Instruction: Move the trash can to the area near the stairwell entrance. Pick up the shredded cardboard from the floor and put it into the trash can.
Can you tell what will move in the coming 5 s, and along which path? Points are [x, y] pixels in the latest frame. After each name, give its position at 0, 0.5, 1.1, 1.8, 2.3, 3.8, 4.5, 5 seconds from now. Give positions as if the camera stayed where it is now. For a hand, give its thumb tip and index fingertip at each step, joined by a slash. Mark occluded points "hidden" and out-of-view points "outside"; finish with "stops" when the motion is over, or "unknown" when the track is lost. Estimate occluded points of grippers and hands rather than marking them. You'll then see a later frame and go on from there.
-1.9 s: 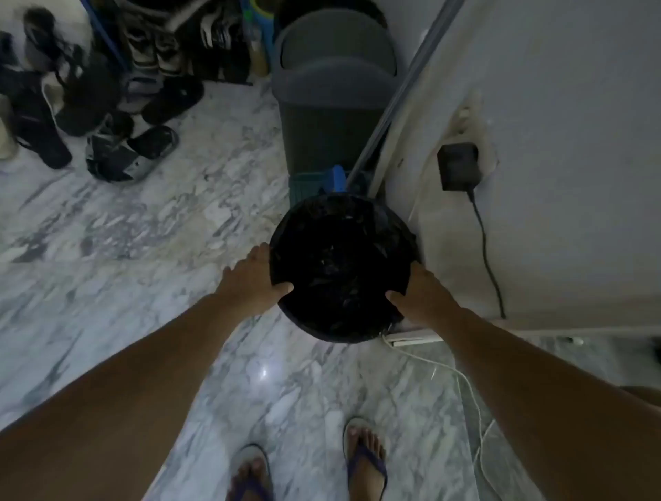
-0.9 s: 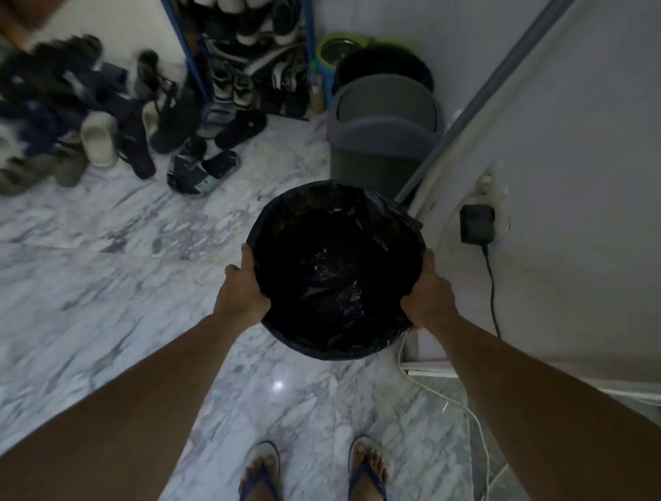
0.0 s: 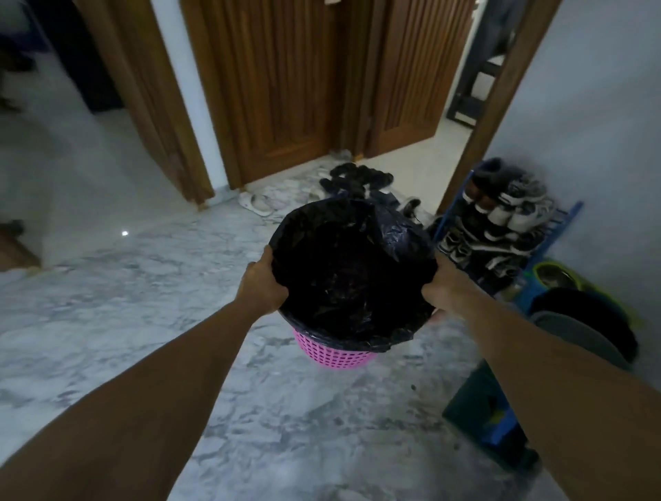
pink trash can with black liner: [349, 281] [115, 249] outside outside outside outside outside outside
left hand: [282, 287]/[277, 250] outside outside outside unknown
right hand: [424, 294]/[431, 252] [170, 224]/[168, 195] outside outside outside outside outside outside

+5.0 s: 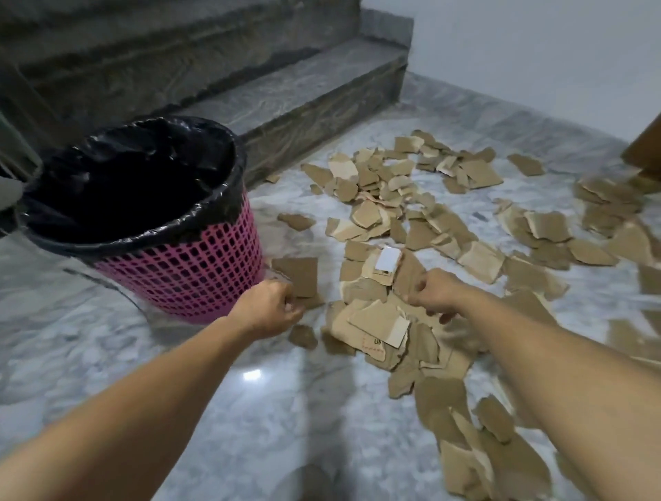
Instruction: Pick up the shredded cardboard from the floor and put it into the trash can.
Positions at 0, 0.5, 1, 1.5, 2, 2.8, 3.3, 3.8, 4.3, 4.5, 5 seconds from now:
bunch of cardboard scraps with white label: [372, 315] [372, 315] [381, 320] [393, 323] [400, 328] [392, 317] [376, 291] [376, 294] [352, 244] [337, 209] [160, 83]
stack of brown cardboard scraps: hidden [470, 418] [465, 414] [495, 355] [508, 436] [467, 366] [447, 323] [426, 314] [457, 259] [459, 226] [320, 96]
left hand: [302, 304]/[291, 305] [338, 325]/[304, 297] [381, 346]/[354, 301] [385, 345]/[370, 321] [404, 339]/[380, 322] [392, 328]/[375, 307] [378, 295]/[350, 272] [378, 303]/[365, 287] [352, 249]/[325, 225] [339, 213]/[302, 183] [173, 87]/[123, 59]
right hand: [404, 300]/[417, 293] [454, 401]/[476, 382] [436, 417]/[454, 373] [488, 350]/[506, 335] [491, 442]/[516, 401] [446, 374]/[473, 368] [435, 316]/[466, 317] [409, 313]/[428, 307] [440, 262]/[456, 247] [444, 229]/[455, 214] [314, 101]/[321, 91]

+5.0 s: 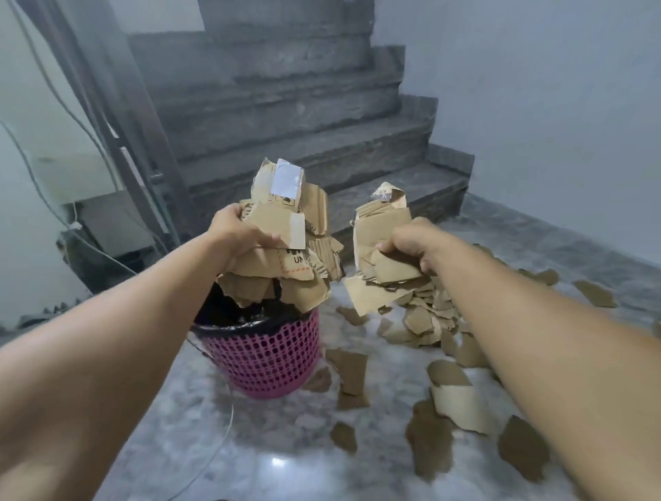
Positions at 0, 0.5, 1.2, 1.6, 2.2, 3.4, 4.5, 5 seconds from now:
bunch of cardboard scraps with white label: [281, 238] [226, 255] hidden hidden hidden hidden hidden hidden
stack of brown cardboard scraps: [382, 250] [278, 241] hidden hidden hidden hidden hidden hidden
handful of brown and cream cardboard scraps: hidden hidden [317, 375] [317, 375] hidden [335, 372] [369, 316] [378, 318]
bunch of torn cardboard scraps: [349, 374] [349, 374] [349, 374] [349, 374] [346, 373] [344, 346] [410, 326] [416, 332]
left hand: [288, 239]/[260, 216] [214, 258]/[202, 228] [308, 256]/[298, 261] [355, 346]/[349, 339] [348, 441]/[324, 370] [336, 389]/[333, 372] [372, 320]/[363, 312] [382, 325]/[366, 316]
right hand: [378, 252]/[384, 241] [282, 235]/[300, 224] [346, 272]/[348, 272] [395, 324]/[400, 325] [363, 408]/[341, 358] [352, 357]/[363, 348] [413, 319]/[445, 307] [419, 325]/[429, 320]

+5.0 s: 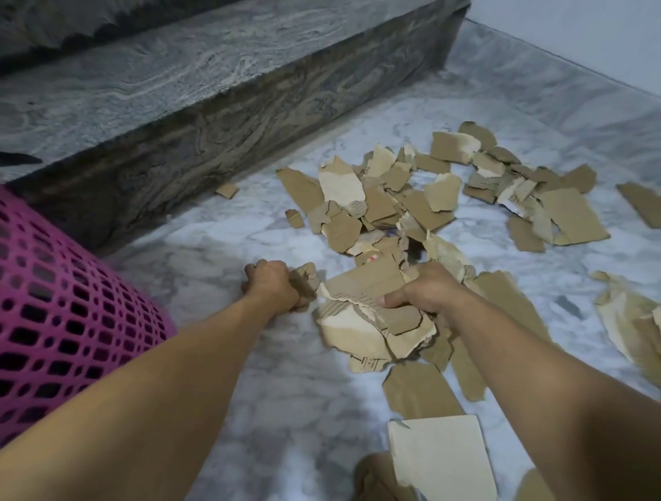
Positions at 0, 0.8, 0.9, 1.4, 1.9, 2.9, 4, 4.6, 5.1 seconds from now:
handful of brown and cream cardboard scraps: [304, 283] [441, 428] [455, 445] [452, 450] [336, 321] outside hidden hidden hidden
bunch of torn cardboard scraps: [372, 310] [491, 339] [513, 346] [536, 379] [482, 286] outside hidden hidden hidden
small handful of brown cardboard scraps: [377, 478] [377, 478] [377, 478] [377, 478] [377, 478] [377, 478] [377, 478] outside outside
left hand: [311, 297]/[284, 278] [442, 437]/[427, 367] [453, 474]/[435, 361] [439, 478]/[424, 414] [331, 365]/[303, 305] outside outside outside/[391, 471] outside
right hand: [377, 303]/[396, 285] [499, 335]/[512, 311] [524, 346]/[539, 319] [548, 372]/[558, 357] [494, 291]/[493, 267] outside outside outside outside

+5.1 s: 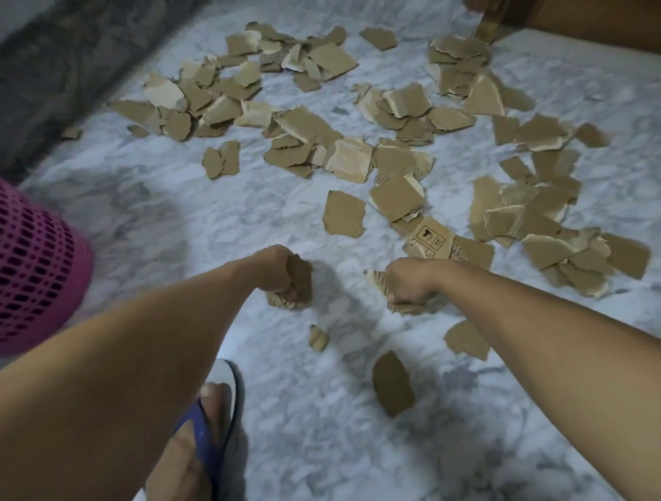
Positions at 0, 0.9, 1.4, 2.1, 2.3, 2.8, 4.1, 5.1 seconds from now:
small handful of brown cardboard scraps: [292, 283] [334, 335] [329, 333] [320, 338] [322, 331] [330, 292] [355, 209] [209, 113]
handful of corrugated cardboard scraps: [398, 292] [466, 346] [439, 366] [384, 400] [382, 395] [413, 319] [472, 187] [296, 130]
left hand: [284, 291]/[290, 274] [328, 341]/[341, 322] [318, 332]/[329, 319] [307, 360]/[316, 328] [309, 353]/[318, 322] [315, 307]/[325, 281] [354, 218]/[345, 192] [225, 124]/[198, 75]
right hand: [390, 298]/[397, 295] [460, 334]/[475, 315] [433, 351]/[445, 340] [384, 402]/[387, 370] [392, 392]/[385, 370] [409, 316]/[409, 297] [461, 177]/[470, 167] [289, 125]/[312, 109]

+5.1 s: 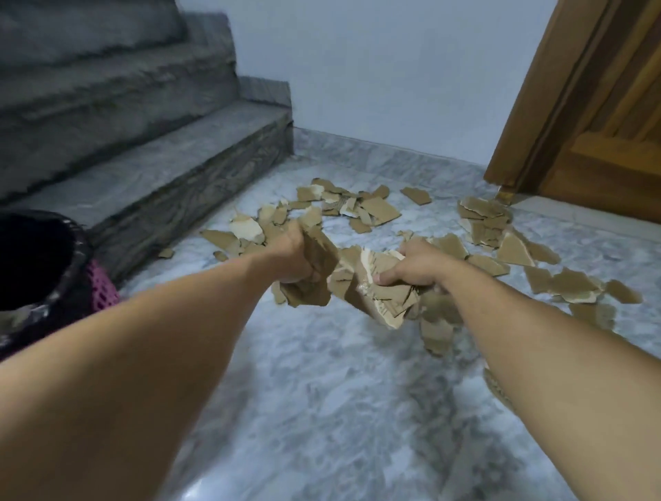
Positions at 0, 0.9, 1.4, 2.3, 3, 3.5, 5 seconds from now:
handful of corrugated cardboard scraps: [374, 284] outside hidden hidden hidden hidden hidden
clump of torn cardboard pieces: [240, 236] [240, 236] [240, 236] [239, 243] [246, 252] [247, 257] [246, 235]
handful of tan cardboard pieces: hidden hidden [201, 208] [291, 224] [288, 232] [283, 233] [295, 178]
left hand: [319, 276]/[300, 238] outside [67, 180]/[60, 177] [216, 244]/[181, 233] [243, 224]/[203, 220] [248, 232]/[218, 232] [231, 221]/[220, 216]
right hand: [373, 284]/[389, 270] outside [142, 160]/[162, 162] [295, 220]/[305, 222] [278, 220]/[294, 226] [279, 225]/[287, 228] [301, 179]/[308, 176]

